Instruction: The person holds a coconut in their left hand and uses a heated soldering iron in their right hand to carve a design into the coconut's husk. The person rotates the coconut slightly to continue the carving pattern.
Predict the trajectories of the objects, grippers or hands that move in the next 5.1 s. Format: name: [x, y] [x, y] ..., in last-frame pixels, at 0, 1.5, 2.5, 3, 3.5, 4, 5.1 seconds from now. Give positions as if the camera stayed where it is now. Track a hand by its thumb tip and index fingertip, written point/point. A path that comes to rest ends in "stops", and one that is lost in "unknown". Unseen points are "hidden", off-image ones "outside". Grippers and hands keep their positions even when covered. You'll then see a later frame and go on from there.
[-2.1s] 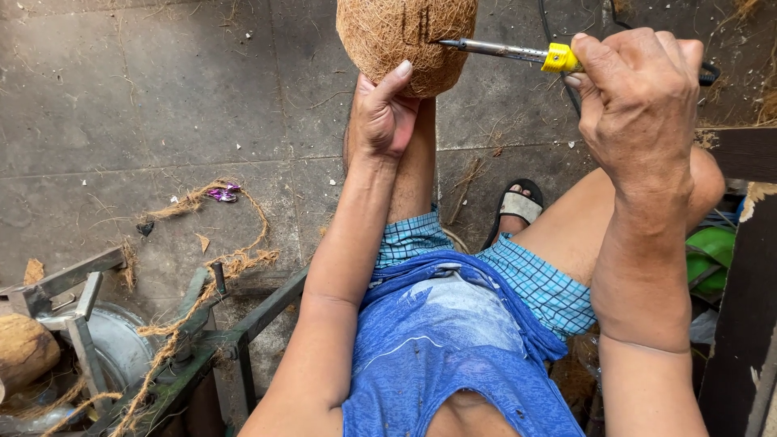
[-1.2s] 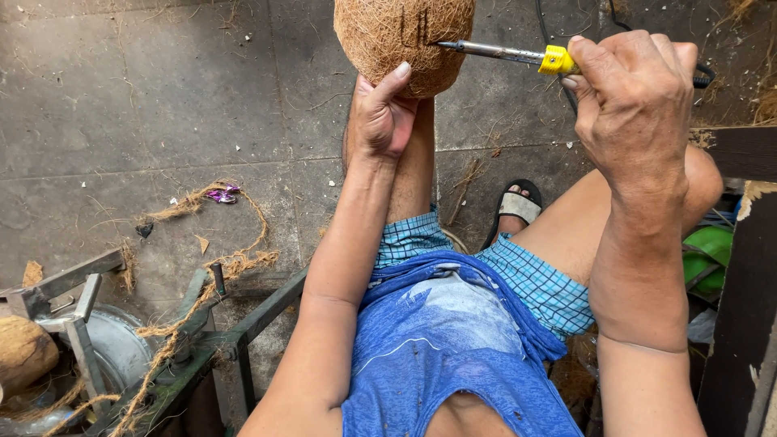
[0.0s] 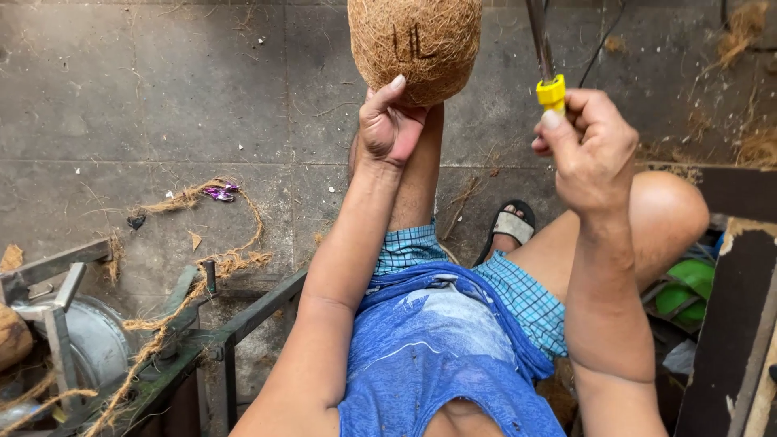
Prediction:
yellow-handled soldering iron: [551, 91] [475, 131] [479, 130] [475, 130] stops
left hand: [404, 84]/[397, 49] [405, 82]/[406, 50] [405, 81]/[408, 53] stops
right hand: [549, 113]/[548, 102] [475, 153]/[483, 136] [478, 154]/[486, 136] [476, 154]/[483, 137] stops

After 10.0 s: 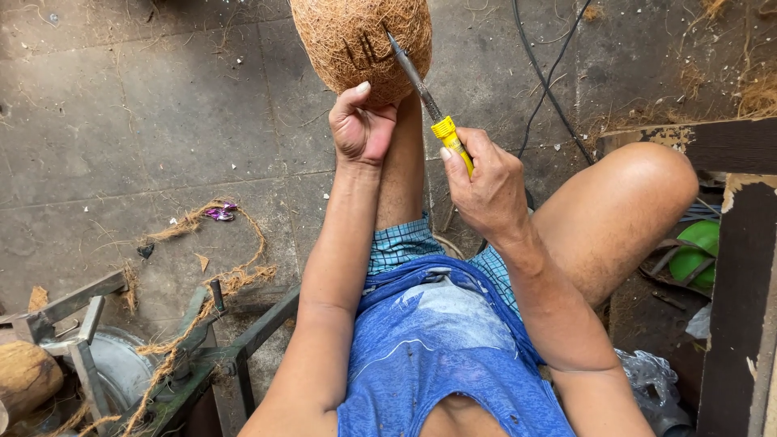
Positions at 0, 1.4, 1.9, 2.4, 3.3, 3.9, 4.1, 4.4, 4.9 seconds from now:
brown fibrous coconut: [362, 41] [377, 35] [373, 37] [373, 37] [367, 35] stops

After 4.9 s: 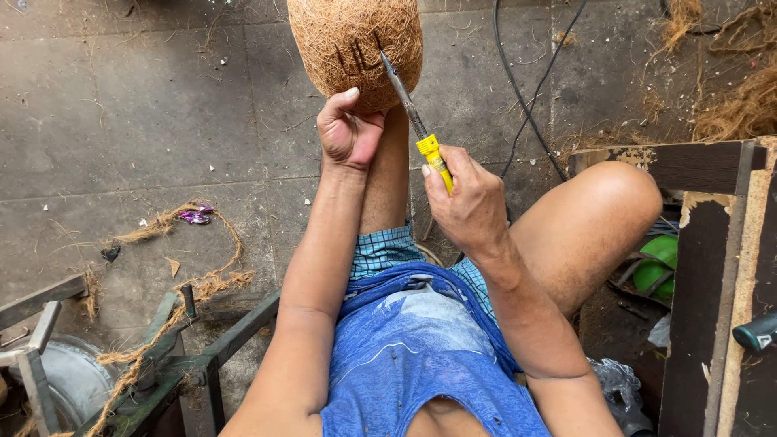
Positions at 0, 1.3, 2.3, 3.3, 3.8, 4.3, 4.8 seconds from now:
left hand: [357, 91]/[356, 57] [358, 92]/[356, 58] [357, 92]/[356, 62] [380, 91]/[361, 52] stops

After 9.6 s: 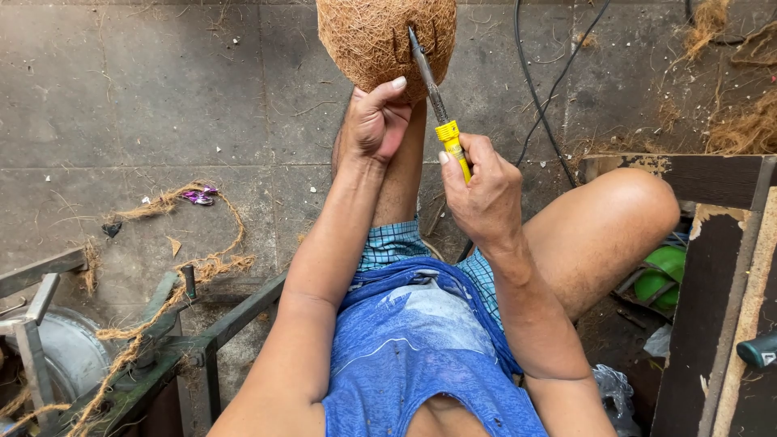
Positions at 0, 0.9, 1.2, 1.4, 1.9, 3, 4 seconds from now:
yellow-handled soldering iron: [447, 131] [448, 138] [447, 136] [443, 134] [442, 133] [443, 130] [495, 127]
left hand: [403, 83]/[389, 44] [402, 82]/[388, 44] [407, 81]/[394, 44] [409, 81]/[402, 50] [409, 81]/[400, 48] [410, 83]/[399, 46] [383, 75]/[379, 43]
right hand: [448, 154]/[456, 144] [450, 159]/[456, 151] [448, 158]/[455, 148] [445, 156]/[452, 145] [444, 155]/[451, 146] [444, 154]/[453, 140] [491, 151]/[493, 136]

